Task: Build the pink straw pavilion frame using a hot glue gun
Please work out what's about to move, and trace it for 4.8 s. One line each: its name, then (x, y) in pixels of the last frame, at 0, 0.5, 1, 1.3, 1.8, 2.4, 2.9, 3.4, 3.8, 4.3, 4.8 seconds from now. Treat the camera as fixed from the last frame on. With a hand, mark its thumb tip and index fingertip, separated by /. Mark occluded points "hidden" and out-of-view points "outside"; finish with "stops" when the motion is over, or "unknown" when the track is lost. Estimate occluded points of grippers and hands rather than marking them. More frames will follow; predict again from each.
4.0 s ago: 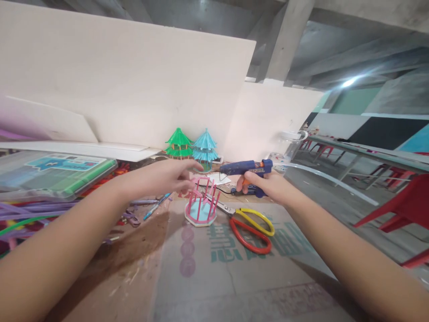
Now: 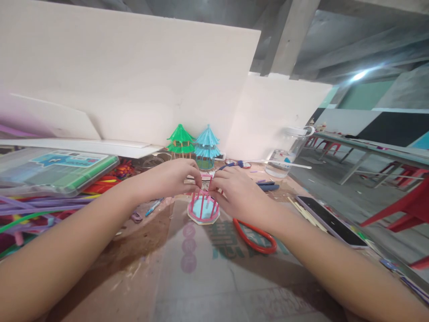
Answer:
left hand: (199, 188)/(199, 190) (200, 189)/(199, 191) (199, 189)/(199, 191) (199, 189)/(199, 191) (199, 189)/(199, 191) (198, 188)/(198, 191) (199, 188)/(200, 192) (201, 188)/(202, 192) (196, 186)/(199, 189) (210, 186)/(212, 187) (215, 192)/(210, 197)
right hand: (211, 191)/(211, 196) (211, 191)/(210, 196) (213, 184)/(212, 186) (208, 191)/(204, 196) (202, 200)/(204, 201) (206, 192)/(206, 200) (206, 192)/(204, 199) (206, 192)/(207, 201) (211, 178)/(206, 179) (217, 199)/(213, 196) (212, 202)/(209, 207)

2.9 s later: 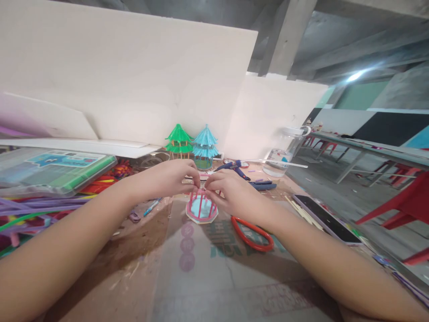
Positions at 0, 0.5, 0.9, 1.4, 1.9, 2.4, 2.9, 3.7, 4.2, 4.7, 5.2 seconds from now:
left hand: (197, 188)/(198, 191) (199, 188)/(200, 192) (194, 186)/(197, 188) (208, 186)/(210, 187) (213, 192)/(208, 196) (209, 189)/(212, 191) (213, 190)/(209, 192) (210, 190)/(211, 191) (211, 193)/(210, 194) stops
right hand: (204, 192)/(202, 199) (204, 191)/(205, 200) (208, 178)/(204, 179) (214, 199)/(211, 196) (210, 201)/(207, 207) (211, 201)/(207, 208) (210, 201)/(207, 207) (210, 202)/(207, 209) (223, 200)/(228, 208) (235, 177)/(238, 169) (232, 166)/(233, 168)

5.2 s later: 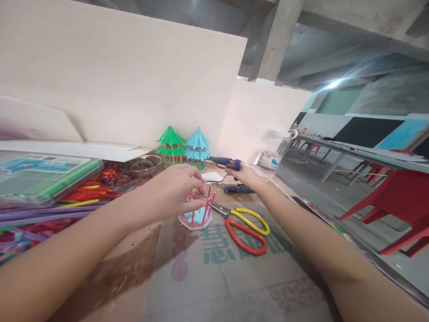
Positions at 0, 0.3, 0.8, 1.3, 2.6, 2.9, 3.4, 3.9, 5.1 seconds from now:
blue hot glue gun: (227, 164) (249, 156) (247, 177) (247, 178) (242, 184) (242, 183) (242, 183) (242, 185) (222, 170)
left hand: (204, 201)/(205, 198) (203, 202)/(204, 198) (199, 189)/(201, 193) (197, 194)/(197, 197) stops
right hand: (225, 170)/(226, 172) (238, 163)/(233, 168) (247, 188)/(239, 198) (244, 189)/(239, 199) (237, 195)/(234, 195) (237, 196)/(231, 190) (236, 196)/(229, 189) (241, 196)/(245, 204) (224, 176)/(224, 175)

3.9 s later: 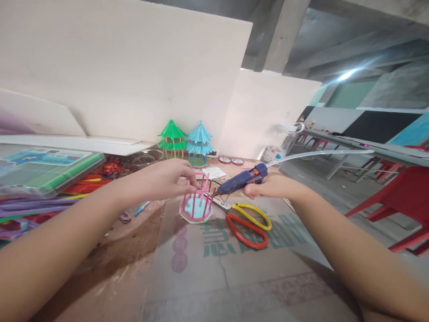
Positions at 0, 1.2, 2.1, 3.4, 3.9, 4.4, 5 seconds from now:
blue hot glue gun: (243, 179) (223, 164) stops
left hand: (197, 188)/(195, 192) (196, 187)/(195, 191) (196, 186)/(193, 192) (199, 186)/(204, 186) (202, 189)/(203, 191) (199, 188)/(198, 193) (199, 187)/(198, 192)
right hand: (241, 190)/(246, 198) (225, 170)/(226, 169) (227, 171)/(229, 170) (213, 201)/(206, 201) (204, 203)/(197, 206) (200, 204)/(206, 218) (198, 204)/(205, 218)

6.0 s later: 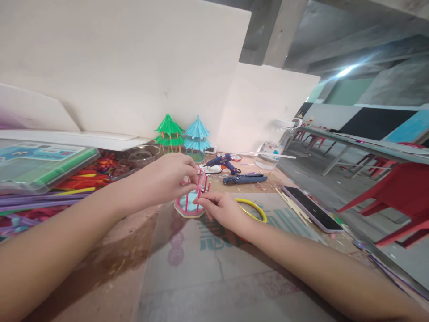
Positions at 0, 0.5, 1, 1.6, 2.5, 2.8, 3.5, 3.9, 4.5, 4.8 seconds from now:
left hand: (196, 184)/(193, 187) (197, 185)/(193, 188) (196, 180)/(197, 183) (196, 181)/(199, 184) (195, 184)/(196, 189) (196, 184)/(199, 190) (189, 176)/(192, 177) (191, 186)/(192, 188) (196, 184)/(200, 192) (196, 185)/(199, 187)

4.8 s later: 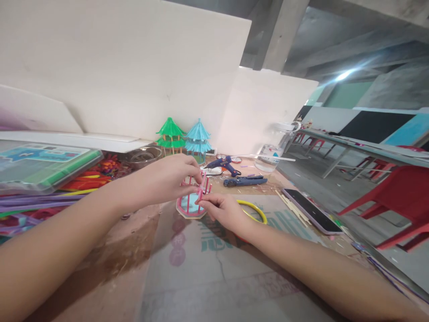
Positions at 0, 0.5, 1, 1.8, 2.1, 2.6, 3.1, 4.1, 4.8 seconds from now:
left hand: (197, 186)/(201, 189) (199, 186)/(196, 192) (200, 187)/(203, 192) (198, 173)/(202, 168) (181, 178)/(186, 163) (190, 211)/(188, 178) (177, 185)/(169, 193) (192, 215)/(194, 181) (190, 214)/(192, 182)
right hand: (197, 203)/(196, 211) (197, 203)/(195, 211) (197, 203)/(193, 210) (199, 202)/(195, 203) (199, 203)/(196, 205) (217, 189)/(224, 200) (224, 192)/(225, 197) (211, 189)/(206, 188) (235, 162)/(241, 176)

